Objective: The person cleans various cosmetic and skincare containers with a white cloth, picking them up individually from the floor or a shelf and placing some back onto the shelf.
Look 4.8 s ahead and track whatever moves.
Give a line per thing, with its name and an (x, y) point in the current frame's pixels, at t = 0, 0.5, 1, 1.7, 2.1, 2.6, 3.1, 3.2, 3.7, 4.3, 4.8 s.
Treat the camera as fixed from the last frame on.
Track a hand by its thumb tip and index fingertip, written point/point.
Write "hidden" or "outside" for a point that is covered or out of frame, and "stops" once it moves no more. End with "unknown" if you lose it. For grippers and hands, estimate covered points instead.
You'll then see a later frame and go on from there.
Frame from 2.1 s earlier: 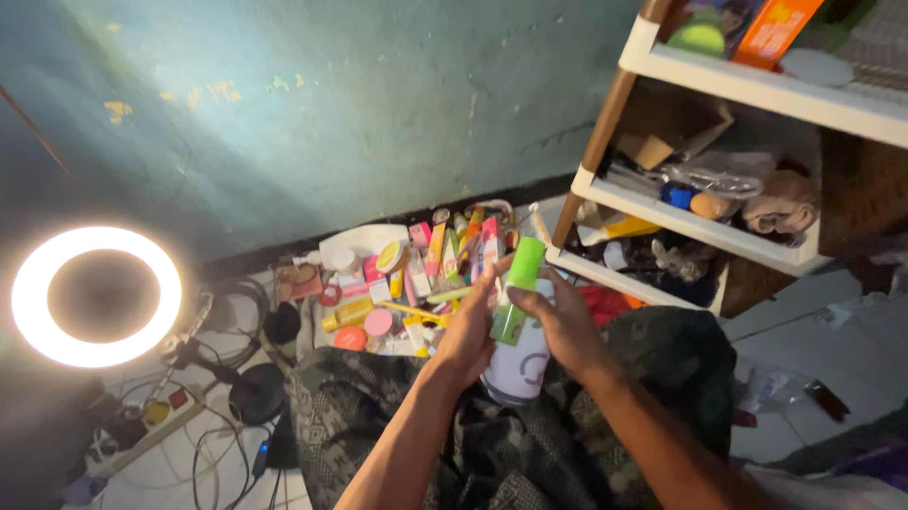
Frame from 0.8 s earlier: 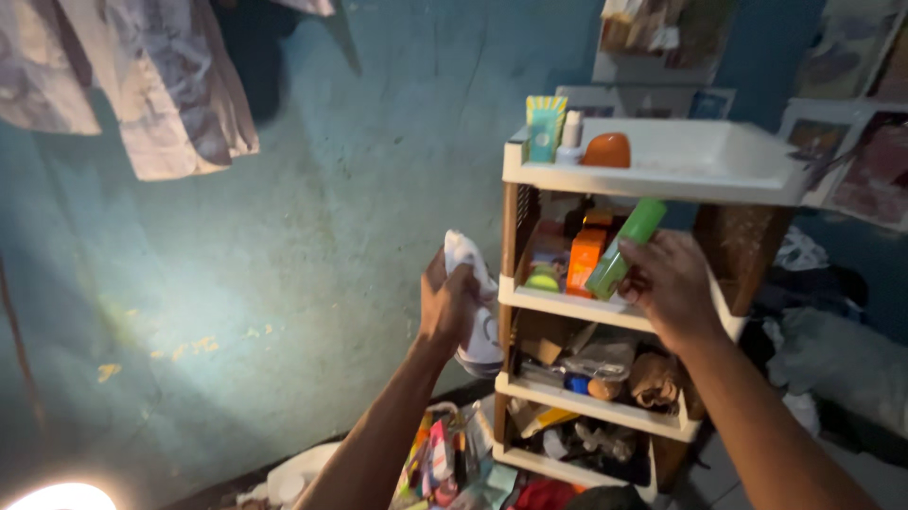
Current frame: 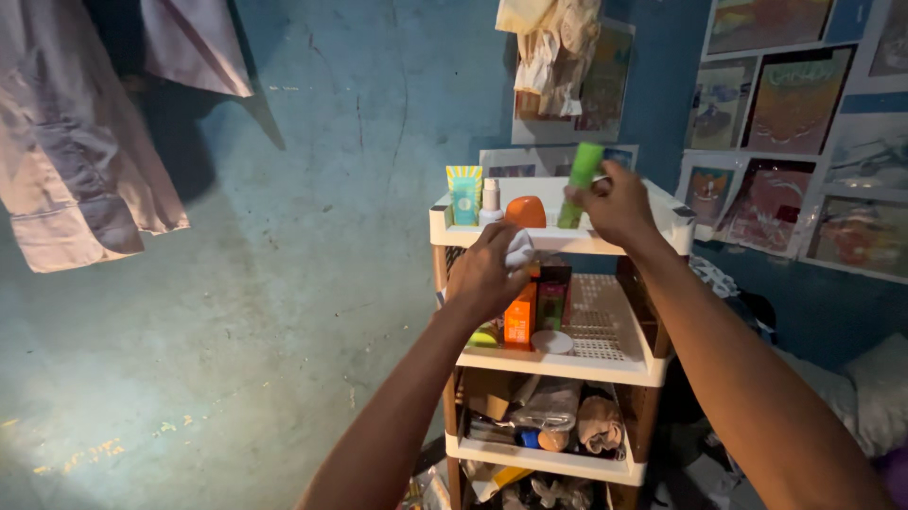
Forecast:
green spray bottle: (579, 186) (564, 193) (558, 196) (507, 175) (505, 185) (504, 186) (496, 198) (496, 198) hidden hidden hidden
white patterned cloth: (516, 252) (518, 255) (513, 256) (482, 254) (485, 254) (485, 259) (437, 322) (424, 355) (350, 502) outside outside
left hand: (525, 268)/(518, 230) (524, 276)/(521, 231) (521, 277)/(516, 232) (490, 275)/(480, 234) (488, 277)/(481, 232) (489, 284)/(482, 231) (468, 282)/(464, 277) (444, 293)/(440, 299) (304, 431)/(337, 443) outside outside
right hand: (568, 191)/(585, 170) (553, 211)/(565, 194) (547, 197)/(562, 179) (505, 181)/(512, 151) (505, 184)/(505, 163) (515, 176)/(525, 160) (526, 230)/(520, 216) (503, 278)/(500, 266) (334, 502)/(333, 471) outside outside

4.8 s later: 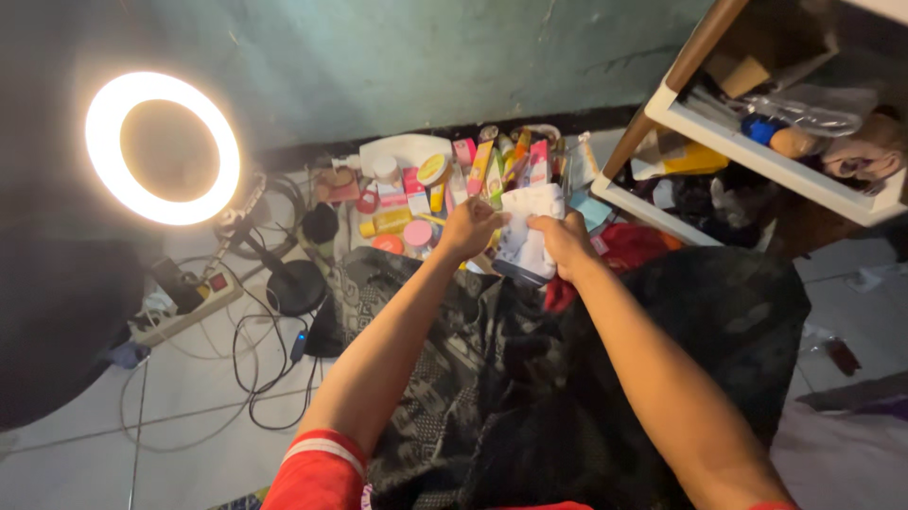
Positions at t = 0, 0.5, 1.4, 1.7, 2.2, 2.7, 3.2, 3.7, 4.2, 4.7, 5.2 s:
white patterned cloth: (529, 231) (536, 254) (550, 261) (565, 251) (562, 245) (574, 240) (588, 229) (593, 227) (600, 238) (599, 239) (592, 234)
frosted dropper bottle: hidden (486, 255) (494, 251) (514, 234) (528, 206) (534, 197) (548, 186) (552, 186) (572, 189) (571, 187) (565, 174)
left hand: (507, 218)/(490, 216) (465, 247)/(471, 232) (497, 254)/(484, 243) (507, 219)/(499, 220) (517, 179)/(527, 183) (525, 160)/(545, 167) (555, 164)/(565, 175) (556, 167)/(566, 176) (570, 174)/(586, 163) (571, 165)/(594, 163) (555, 156)/(575, 151)
right hand: (531, 221)/(528, 214) (533, 240)/(532, 237) (552, 250)/(548, 243) (567, 242)/(570, 227) (554, 224)/(557, 209) (564, 228)/(562, 201) (581, 232)/(574, 201) (579, 233)/(582, 194) (598, 209)/(600, 174) (600, 205)/(592, 190) (578, 228)/(578, 202)

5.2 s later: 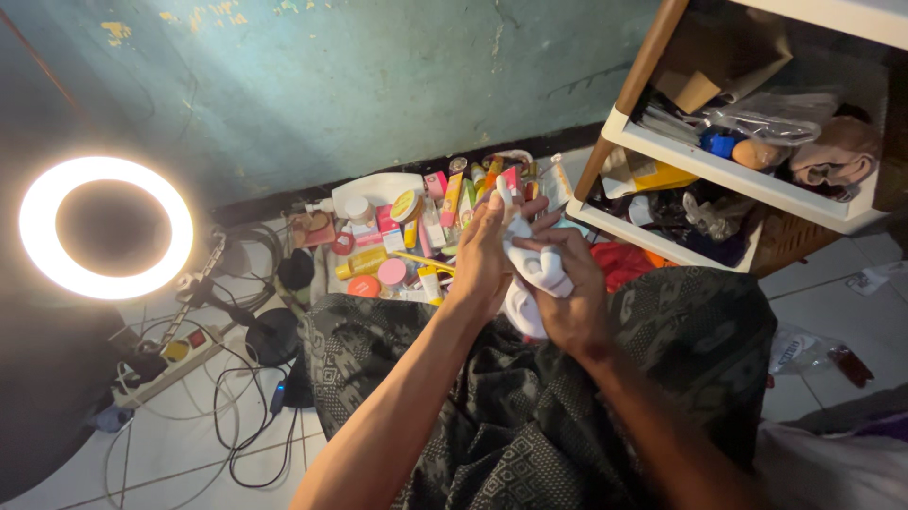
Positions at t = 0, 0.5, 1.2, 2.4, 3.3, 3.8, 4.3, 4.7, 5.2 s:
white patterned cloth: (533, 276) (550, 260) (553, 266) (563, 263) (570, 267) (561, 270) (555, 273) (569, 253) (594, 196)
frosted dropper bottle: (508, 215) (523, 242) (523, 237) (538, 234) (536, 233) (523, 231) (538, 216) (559, 196) (583, 127)
left hand: (491, 200)/(515, 191) (511, 212)/(535, 213) (504, 209)/(519, 225) (521, 216)/(526, 228) (532, 222)/(539, 236) (500, 190)/(548, 189) (515, 184)/(551, 184) (552, 192)/(566, 156) (589, 155)/(554, 98)
right hand: (520, 271)/(516, 245) (535, 234)/(535, 211) (535, 243)/(536, 220) (544, 237)/(545, 222) (555, 239)/(553, 231) (550, 242)/(548, 219) (548, 236)/(535, 230) (565, 202)/(573, 171) (633, 110)/(658, 90)

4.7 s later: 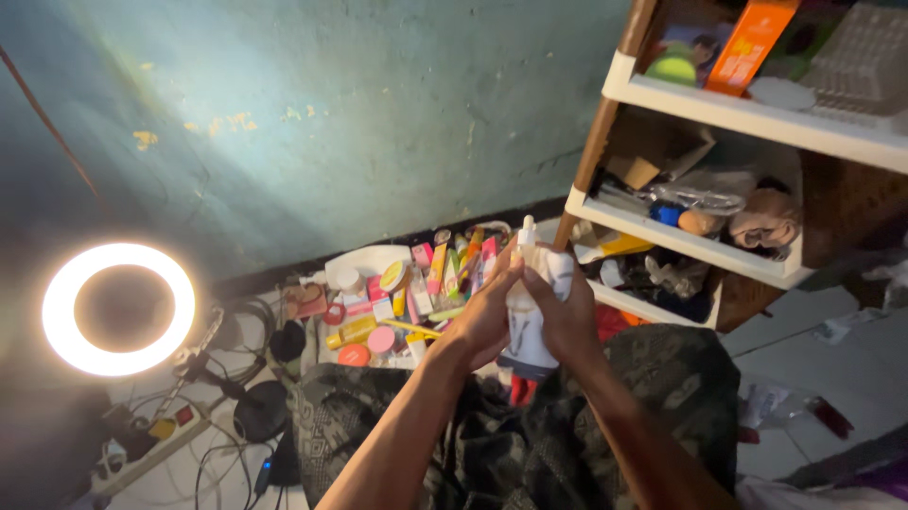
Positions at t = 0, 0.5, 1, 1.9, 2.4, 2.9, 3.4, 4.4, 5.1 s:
white patterned cloth: (536, 315) (548, 268) (547, 217) (601, 122) outside outside outside outside (759, 45)
frosted dropper bottle: (524, 266) (536, 212) (580, 192) (732, 61) outside outside outside outside outside
left hand: (517, 263)/(528, 232) (541, 234)/(512, 188) (573, 236)/(523, 164) (573, 121)/(573, 68) outside outside outside outside outside
right hand: (528, 271)/(534, 245) (567, 203)/(584, 188) (564, 189)/(579, 183) (789, 22)/(746, 27) outside outside outside outside outside

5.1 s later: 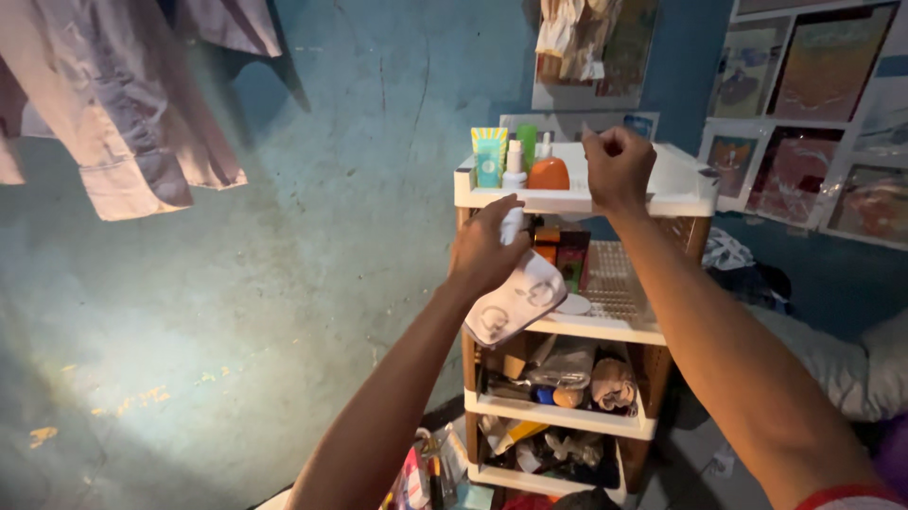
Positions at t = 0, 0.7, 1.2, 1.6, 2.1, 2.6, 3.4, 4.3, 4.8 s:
white patterned cloth: (514, 293) (430, 382) (399, 454) (429, 479) (423, 506) (412, 505) (418, 507) (425, 502) outside
yellow and pink box: hidden hidden hidden (364, 505) (364, 505) (364, 505) (368, 497) (413, 470) (435, 498)
left hand: (524, 235)/(515, 198) (388, 319)/(397, 337) (365, 405)/(369, 431) (348, 495)/(353, 501) outside outside (378, 507)/outside (386, 465)/(424, 483) (405, 495)/outside
right hand: (588, 134)/(595, 155) (431, 359)/(430, 348) (381, 456)/(373, 455) (416, 472)/(412, 473) (409, 506)/outside (400, 499)/(393, 504) outside/(402, 504) outside/(430, 500) outside

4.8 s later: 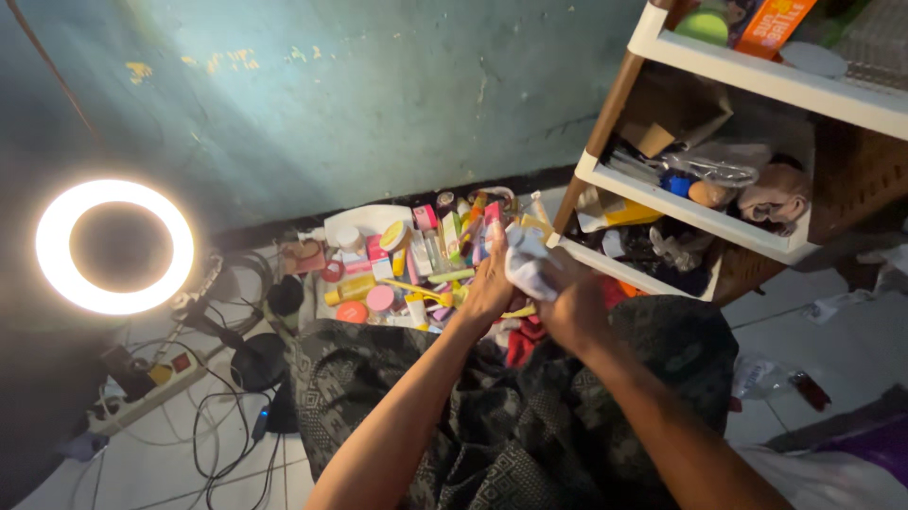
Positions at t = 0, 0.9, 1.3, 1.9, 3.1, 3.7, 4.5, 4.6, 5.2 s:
white patterned cloth: (528, 265) (569, 237) (556, 244) (550, 240) (557, 238) (565, 233) (563, 238) (560, 247) (537, 296)
yellow and pink box: (525, 244) (527, 274) (522, 279) (514, 259) (525, 255) (525, 248) (534, 252) (529, 248) (543, 225)
left hand: (493, 231)/(531, 277) (527, 270)/(543, 259) (516, 250)/(540, 253) (505, 235)/(531, 240) (517, 234)/(535, 238) (512, 224)/(533, 223) (524, 229)/(543, 237) (517, 222)/(534, 238) (528, 218)/(538, 228)
right hand: (535, 277)/(523, 262) (559, 239)/(569, 227) (548, 258)/(554, 240) (537, 255)/(545, 238) (544, 242)/(563, 223) (549, 233)/(559, 224) (547, 228)/(542, 225) (545, 237)/(538, 233) (539, 243)/(546, 218)

